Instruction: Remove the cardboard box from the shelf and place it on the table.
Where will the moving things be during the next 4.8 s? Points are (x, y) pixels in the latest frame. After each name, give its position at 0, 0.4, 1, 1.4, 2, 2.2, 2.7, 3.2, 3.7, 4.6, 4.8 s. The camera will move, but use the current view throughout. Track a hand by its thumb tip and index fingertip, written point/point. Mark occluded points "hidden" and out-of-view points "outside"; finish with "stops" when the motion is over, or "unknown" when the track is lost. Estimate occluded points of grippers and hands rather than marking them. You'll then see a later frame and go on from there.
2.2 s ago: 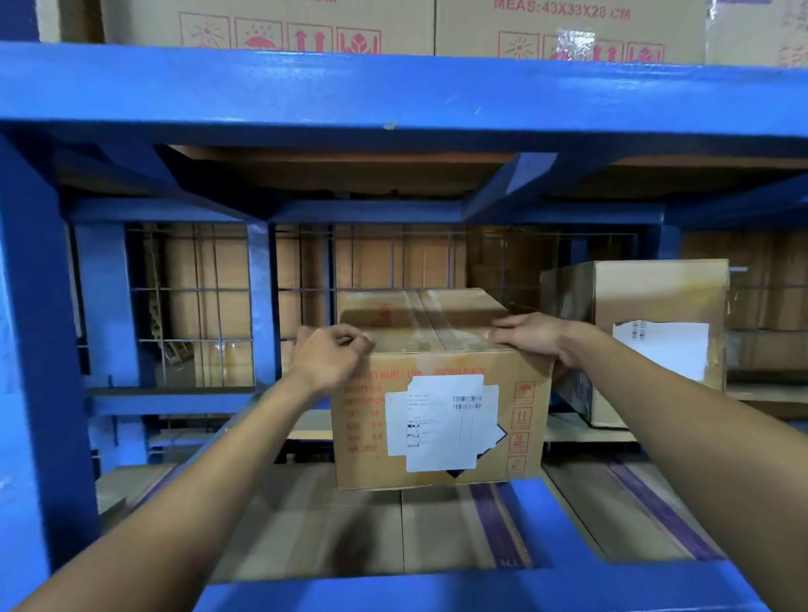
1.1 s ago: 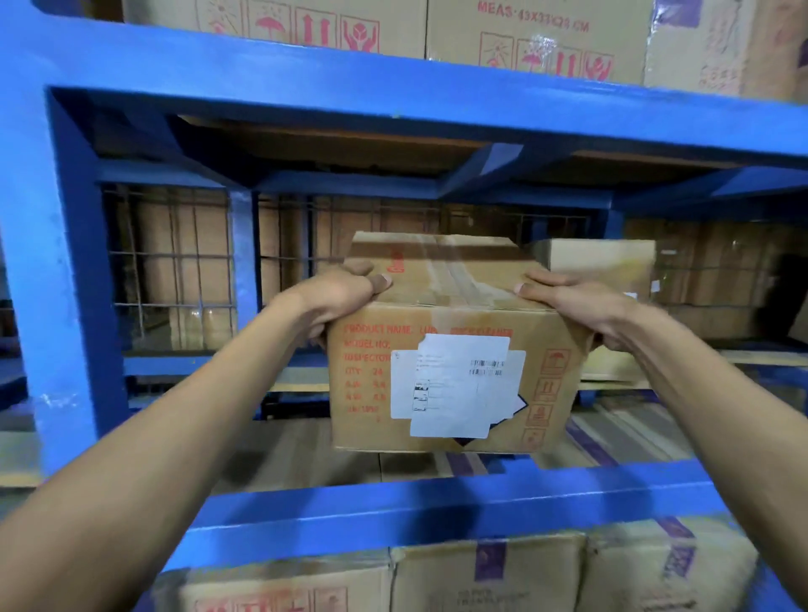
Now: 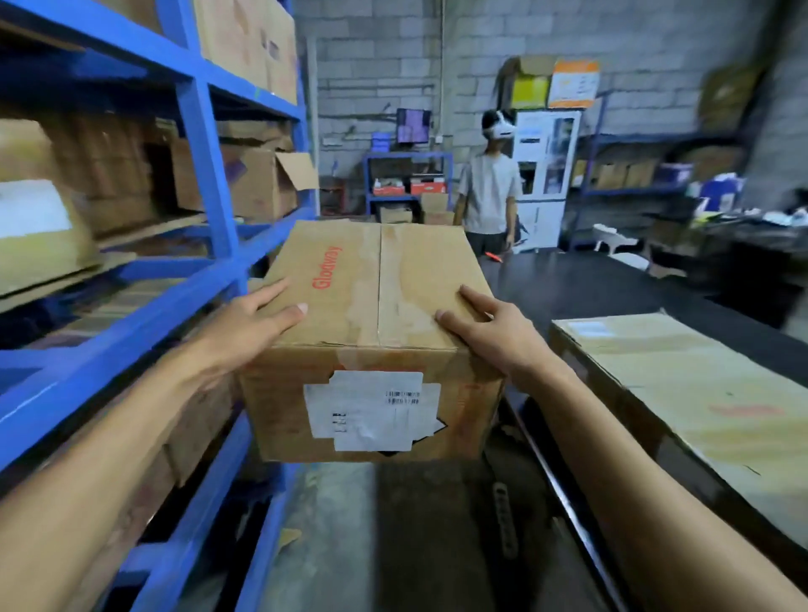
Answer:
Glodway cardboard box with overlapping white labels: (375, 341) (567, 319) (646, 301) (658, 290) (676, 303) (676, 305) (565, 296) stops
cardboard box with yellow print and brown tape: (38, 215) (38, 215) (38, 215) (38, 215) (38, 215) (38, 215) (38, 215) (38, 215) (38, 215) outside (5, 193)
left hand: (310, 300)/(295, 273) (505, 287)/(497, 265) (655, 290)/(663, 279) (692, 285)/(700, 279) (721, 291)/(730, 283) (720, 291)/(729, 284) (635, 273)/(647, 271) (415, 313)/(414, 305) (188, 295)/(177, 279) outside outside
right hand: (435, 303)/(459, 280) (638, 307)/(675, 290) (781, 336)/outside outside outside outside (654, 283)/(678, 271) (443, 312)/(448, 303) (233, 299)/(232, 288) (54, 227)/(53, 197) (50, 227)/(57, 190)

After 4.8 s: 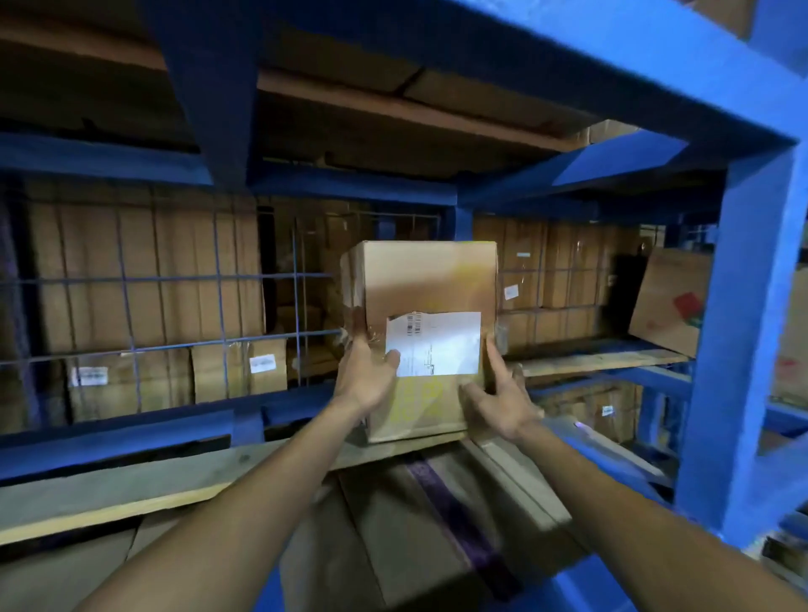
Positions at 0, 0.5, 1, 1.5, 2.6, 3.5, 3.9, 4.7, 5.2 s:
cardboard box with yellow print and brown tape: (423, 338) (428, 338) (404, 402) (413, 406) outside hidden hidden hidden hidden
left hand: (395, 352)/(372, 313) (425, 302)/(421, 247) (420, 365)/(447, 310) (369, 339)/(349, 328) (337, 366)/(335, 306) unknown
right hand: (460, 378)/(490, 329) (405, 395)/(472, 378) (516, 392)/(539, 379) (475, 324)/(486, 312) (600, 445)/(613, 367) unknown

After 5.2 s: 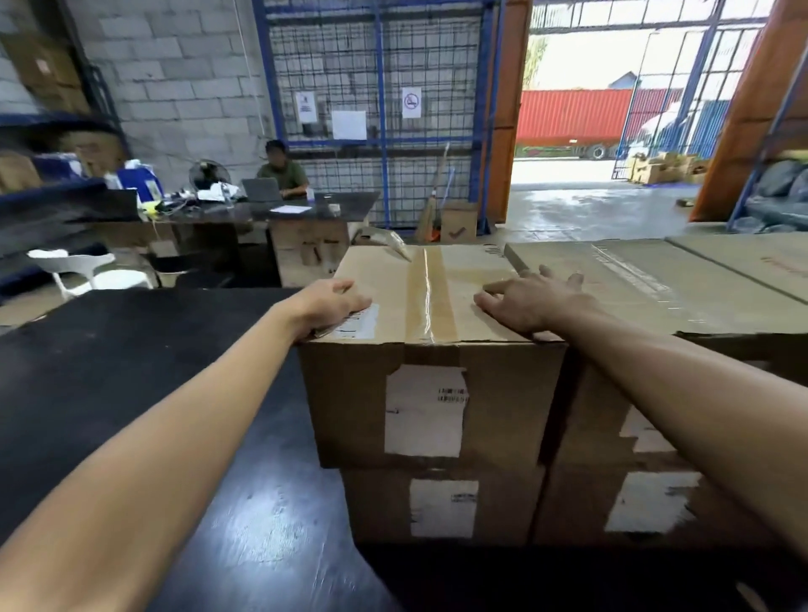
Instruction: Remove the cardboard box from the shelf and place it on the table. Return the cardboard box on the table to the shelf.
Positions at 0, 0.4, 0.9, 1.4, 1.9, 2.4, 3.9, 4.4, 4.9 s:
cardboard box with yellow print and brown tape: (432, 357) (447, 355) (448, 355) (395, 339) stops
Glodway cardboard box with single white label: (757, 284) (757, 284) (757, 284) (757, 284) outside outside outside hidden hidden
left hand: (374, 296)/(353, 280) (385, 295)/(362, 280) (384, 295)/(364, 280) (685, 272)/(678, 246) outside outside outside unknown
right hand: (479, 293)/(487, 291) (492, 290)/(496, 283) (493, 290)/(500, 285) (750, 291)/(740, 283) outside outside outside unknown

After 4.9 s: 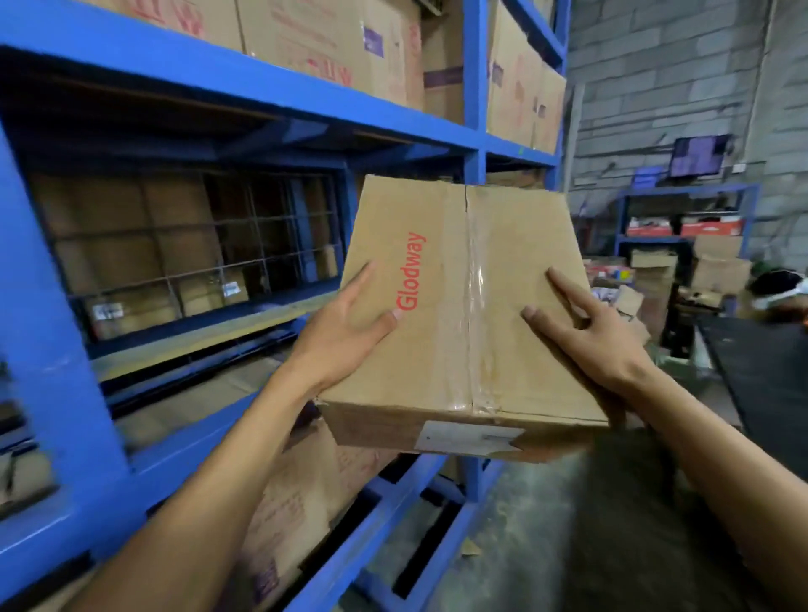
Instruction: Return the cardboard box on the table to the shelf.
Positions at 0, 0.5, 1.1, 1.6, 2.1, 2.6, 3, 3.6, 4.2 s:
Glodway cardboard box with single white label: (461, 318) (320, 285) (222, 304) (177, 300) (159, 299) (168, 296) (152, 298) stops
left hand: (402, 303)/(372, 253) (264, 231)/(232, 210) (155, 251)/(129, 253) (185, 247)/(151, 253) (169, 276)/(127, 235) (194, 290)/(157, 254) (346, 314)/(342, 298) (761, 435)/(776, 429) outside
right hand: (528, 307)/(550, 265) (357, 229)/(358, 214) (294, 237)/(263, 244) (216, 262)/(221, 244) (199, 248)/(216, 222) (238, 292)/(234, 249) (365, 328)/(361, 316) outside unknown

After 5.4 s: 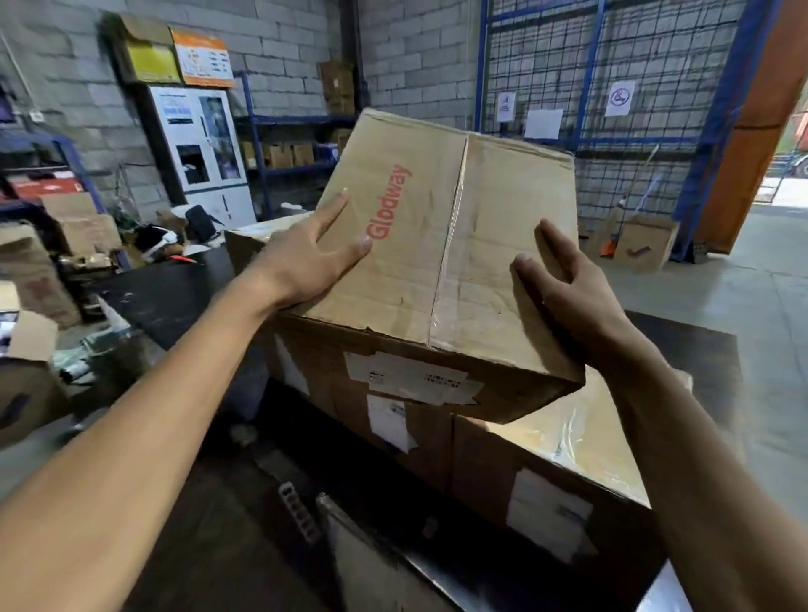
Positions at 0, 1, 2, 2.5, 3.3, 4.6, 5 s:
right hand: (522, 253)/(544, 215) outside unknown

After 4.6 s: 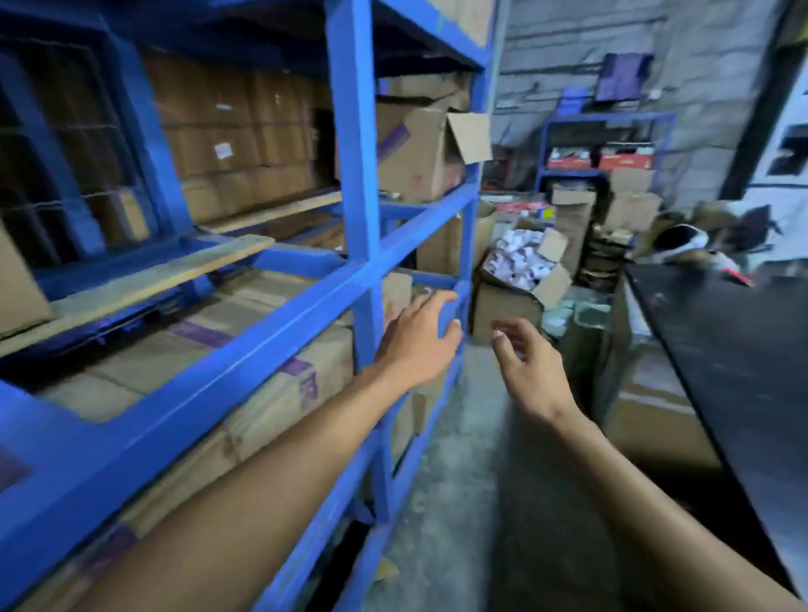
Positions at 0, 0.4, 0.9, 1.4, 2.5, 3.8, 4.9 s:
cardboard box with yellow print and brown tape: hidden outside outside outside outside (244, 243) (134, 212)
left hand: (455, 323)/(452, 302) outside outside outside outside (133, 137)/(80, 114) (115, 178)/(43, 140)
right hand: (494, 336)/(489, 328) outside unknown

